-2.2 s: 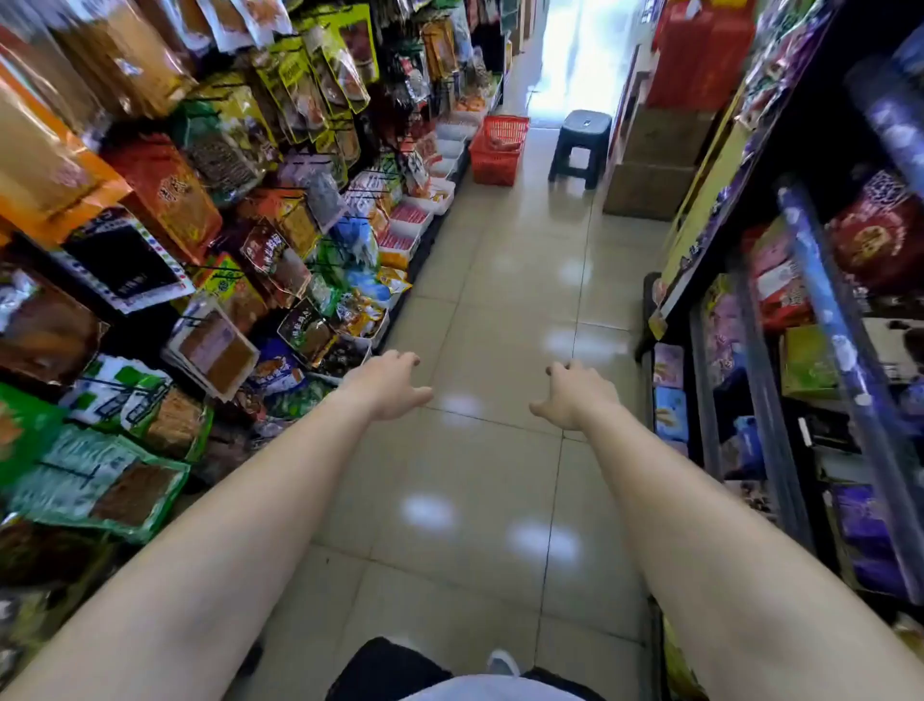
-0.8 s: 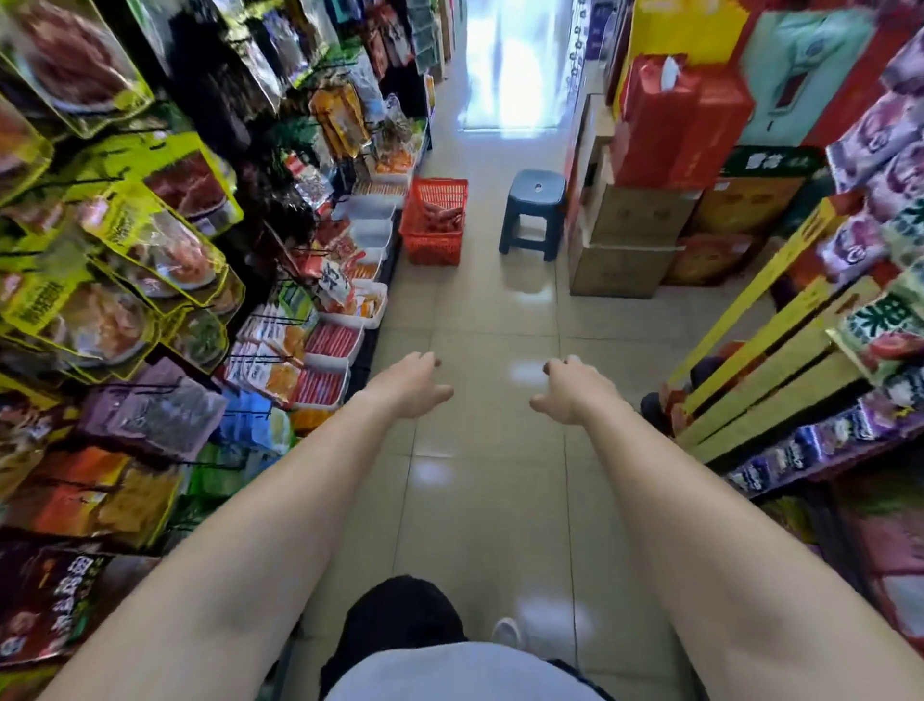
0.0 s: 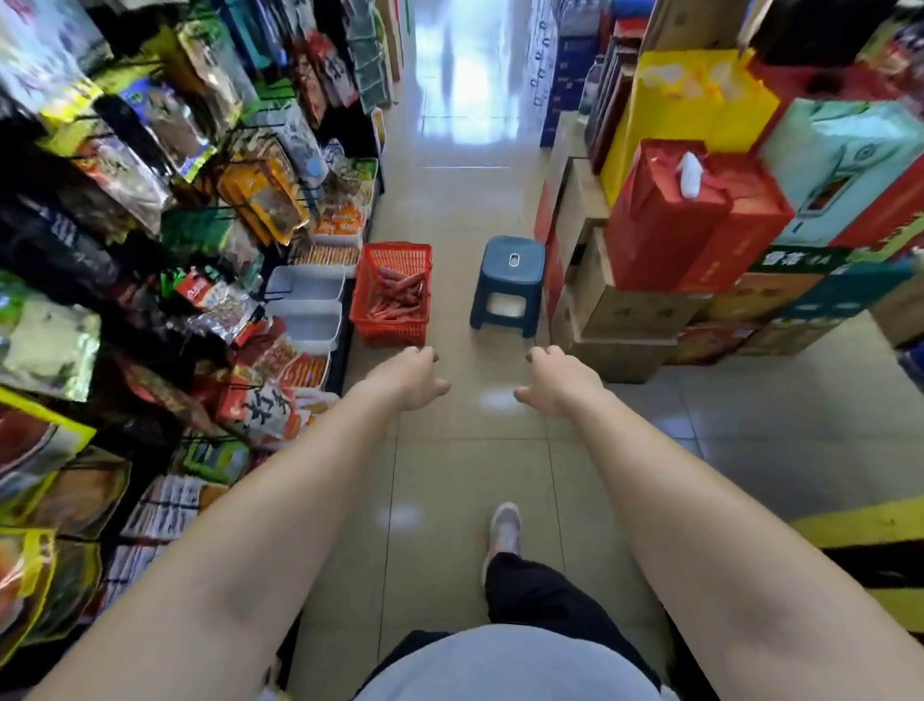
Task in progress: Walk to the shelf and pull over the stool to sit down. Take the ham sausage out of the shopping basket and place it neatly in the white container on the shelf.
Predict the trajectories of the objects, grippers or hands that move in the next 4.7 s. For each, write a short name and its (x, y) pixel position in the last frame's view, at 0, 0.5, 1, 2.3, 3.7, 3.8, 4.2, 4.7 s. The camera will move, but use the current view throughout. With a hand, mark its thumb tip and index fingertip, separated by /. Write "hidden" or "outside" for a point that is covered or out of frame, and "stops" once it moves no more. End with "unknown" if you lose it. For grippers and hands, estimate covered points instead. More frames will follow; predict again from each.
left hand: (447, 383)/(431, 356) (454, 217)/(438, 212) (436, 139)/(424, 139) (370, 52)/(356, 60) (409, 273)/(406, 282) (402, 272)/(400, 279) (403, 293)/(394, 304) (399, 308)/(386, 319)
right hand: (514, 391)/(533, 360) (520, 218)/(530, 211) (491, 140)/(500, 136) (390, 48)/(389, 49) (412, 256)/(398, 257) (412, 257)/(400, 258) (408, 275)/(392, 273) (409, 285)/(397, 281)

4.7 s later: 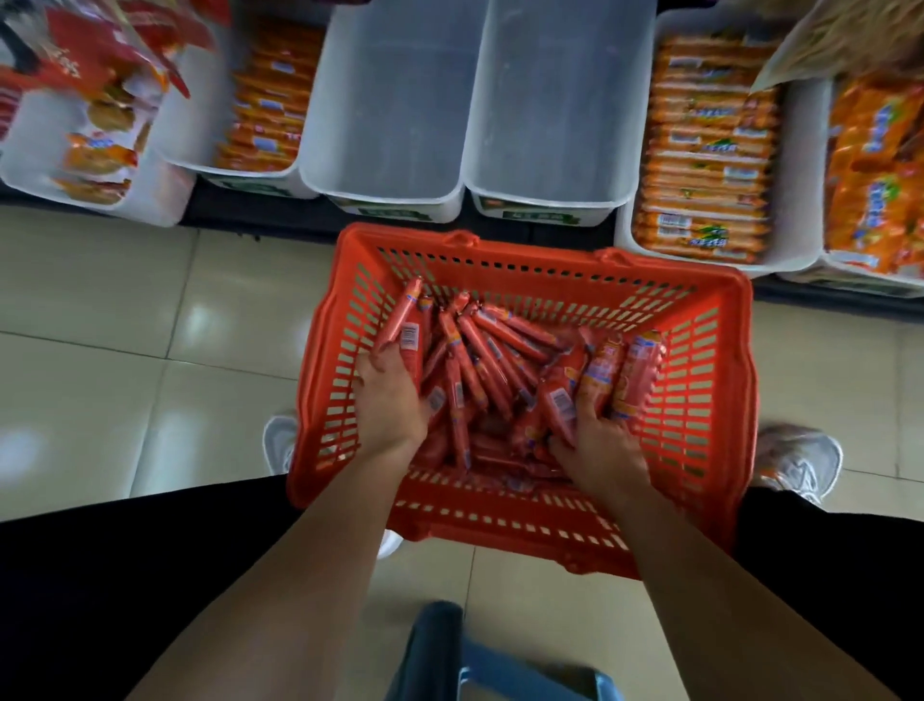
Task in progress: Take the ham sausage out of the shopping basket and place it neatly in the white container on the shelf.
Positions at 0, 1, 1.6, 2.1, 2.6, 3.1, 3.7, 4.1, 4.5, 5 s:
thick red ham sausage: (411, 347) (496, 387) (406, 266) (341, 109) (363, 137) stops
thick red ham sausage: (559, 408) (544, 420) (501, 297) (454, 164) (406, 142) (393, 141) stops
thick red ham sausage: hidden hidden (432, 393) (432, 393) (432, 393) (432, 393) (432, 393) (444, 395) (450, 384) (350, 251)
thick red ham sausage: (556, 379) (556, 379) (556, 379) (556, 379) (556, 379) (556, 379) (556, 379) (554, 380) (555, 371) (470, 268)
left hand: (440, 392)/(393, 348) (482, 433)/(458, 398) (393, 321)/(371, 294) (333, 134)/(312, 114) (338, 162)/(326, 141) (411, 340)/(398, 332) (465, 395)/(430, 378) (456, 400)/(434, 402) (443, 428)/(435, 405) (351, 318)/(341, 292)
right hand: (551, 434)/(586, 392) (536, 454)/(565, 410) (487, 345)/(531, 293) (445, 197)/(469, 143) (406, 186)/(420, 158) (569, 334)/(570, 312) (531, 394)/(576, 384) (505, 414)/(581, 381) (532, 389)/(570, 388) (459, 332)/(485, 281)

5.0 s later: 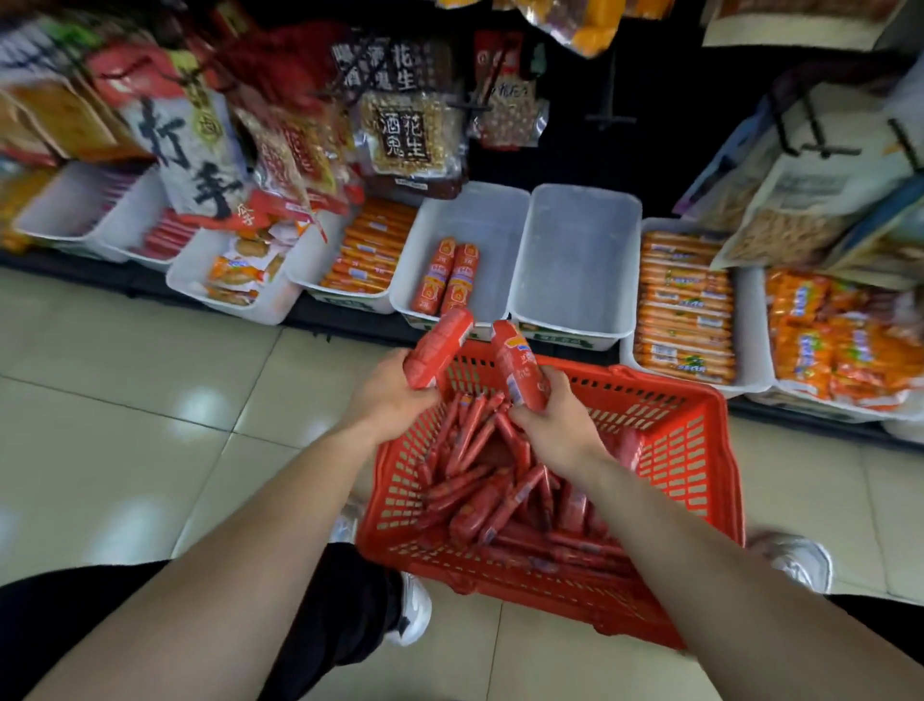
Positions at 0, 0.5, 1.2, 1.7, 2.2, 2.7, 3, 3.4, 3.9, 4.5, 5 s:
thick red ham sausage: (437, 347) (418, 278) (477, 273) stops
thick red ham sausage: (518, 366) (482, 281) (496, 279) stops
bunch of thin red sausages: hidden hidden hidden (468, 406) (472, 413) (475, 421) (477, 425) (475, 423) (479, 413) (508, 408) (499, 292)
bunch of thin red sausages: hidden hidden hidden (528, 416) (528, 416) (518, 429) (520, 439) (530, 441) (547, 443) (594, 440) (633, 305)
left hand: (435, 393)/(428, 375) (424, 309)/(410, 293) (464, 306)/(459, 301) (473, 433)/(457, 413) (481, 437)/(450, 404) (485, 443)/(460, 418) (491, 443)/(474, 416) (491, 435)/(475, 412) (494, 427)/(487, 415) (528, 425)/(523, 413) (518, 317)/(514, 296)
right hand: (513, 408)/(531, 375) (478, 308)/(488, 291) (522, 336)/(521, 323) (572, 446)/(569, 425) (511, 451)/(548, 408) (503, 455)/(536, 425) (504, 465)/(519, 418) (516, 458)/(521, 436) (533, 455)/(539, 445) (568, 450)/(575, 442) (602, 297)/(618, 295)

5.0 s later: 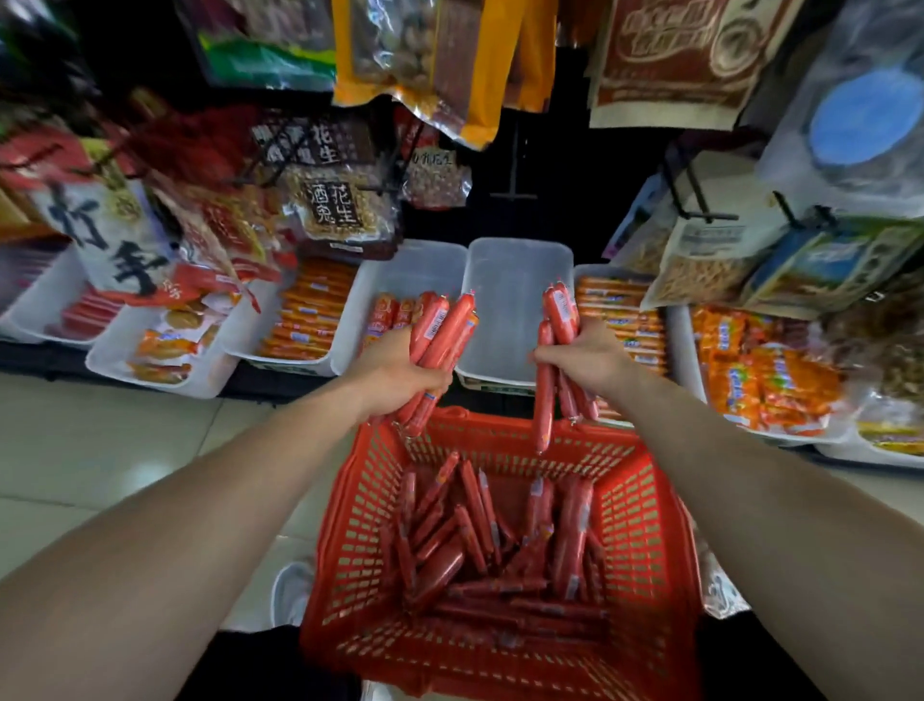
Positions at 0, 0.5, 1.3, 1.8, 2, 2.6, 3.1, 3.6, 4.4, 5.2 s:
bunch of thin red sausages: (432, 358) (403, 307) (516, 335) (523, 339) (520, 352) (524, 332) (503, 340) stops
bunch of thin red sausages: (560, 361) (507, 342) (510, 367) stops
left hand: (451, 382)/(446, 361) (423, 316)/(414, 296) (522, 349)/(519, 332) (540, 366)/(537, 311) (529, 360)/(539, 336) (527, 334)/(529, 303) (461, 422)/(464, 414) (457, 534)/(412, 503) (428, 528)/(427, 509) (439, 519)/(430, 509)
right hand: (532, 355)/(547, 352) (499, 360)/(496, 332) (589, 363)/(589, 344) (579, 363)/(580, 354) (578, 360)/(580, 355) (573, 358)/(577, 357) (539, 412)/(535, 400) (529, 537)/(554, 514) (465, 523)/(504, 486) (477, 528)/(502, 508)

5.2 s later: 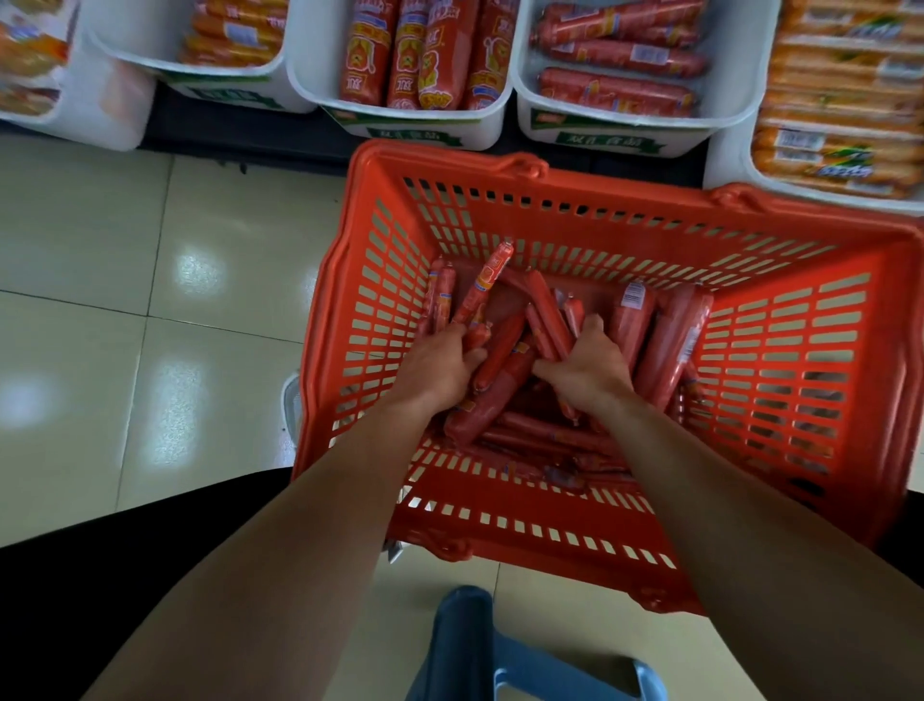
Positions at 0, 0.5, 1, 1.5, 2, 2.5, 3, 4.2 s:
bunch of thin red sausages: (474, 347) (497, 343) (473, 369) (465, 358) (466, 334) (355, 71) outside (379, 14)
bunch of thin red sausages: (553, 330) (584, 336) (573, 410) (545, 423) (616, 438) outside outside (607, 27)
left hand: (482, 346)/(469, 330) (529, 368)/(497, 325) (491, 403)/(463, 338) (484, 378)/(456, 329) (475, 376)/(443, 309) (377, 163)/(329, 28) (400, 13)/outside (405, 76)/outside
right hand: (534, 361)/(571, 335) (567, 382)/(603, 345) (573, 461)/(585, 384) (558, 468)/(556, 418) (625, 486)/(625, 448) (800, 126)/(856, 69) outside (601, 84)/(609, 14)

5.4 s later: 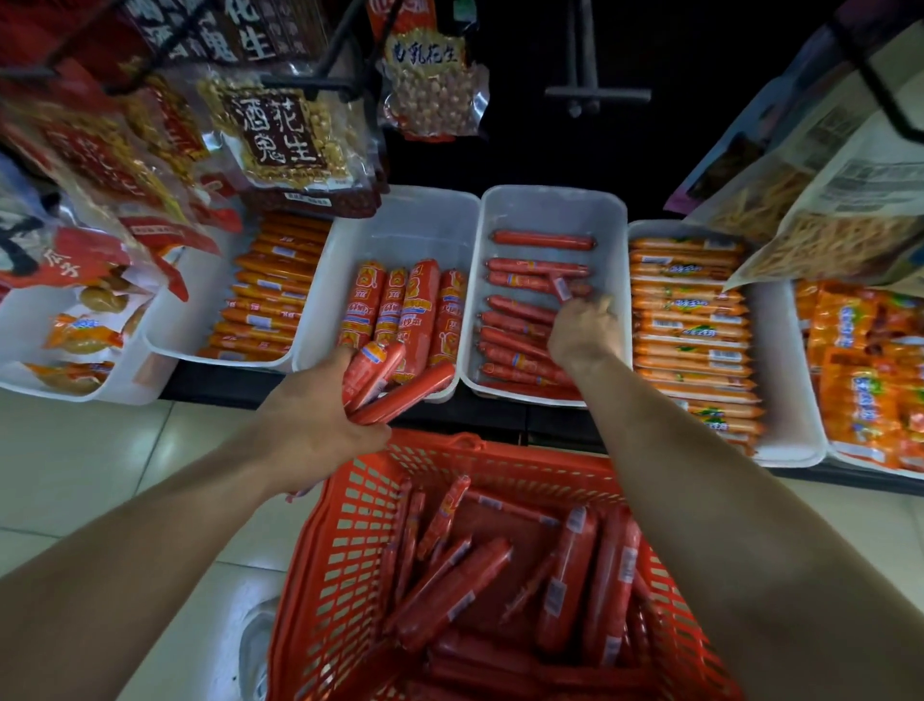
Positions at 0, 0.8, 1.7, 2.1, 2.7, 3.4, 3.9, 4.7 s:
bunch of thin red sausages: (378, 384) (531, 320) (541, 308) (536, 314) stops
bunch of thin red sausages: (531, 318) (550, 362) stops
bunch of thin red sausages: hidden hidden hidden (485, 642) (485, 642) (491, 659) (491, 654) (497, 615)
bunch of thin red sausages: hidden hidden hidden (577, 669) (577, 669) (566, 685) (565, 689) (567, 659)
left hand: (396, 430)/(377, 367) (553, 350)/(564, 294) (565, 338)/(560, 289) (566, 352)/(554, 315) (443, 659)/(420, 586) (495, 700)/(493, 648) outside/(495, 623) (493, 666)/(488, 595)
right hand: (571, 325)/(589, 303) (654, 381)/(646, 381) (666, 380)/(666, 407) (667, 379)/(671, 390) (550, 699)/(552, 652) outside/(554, 646) outside/(553, 647) outside/(568, 637)

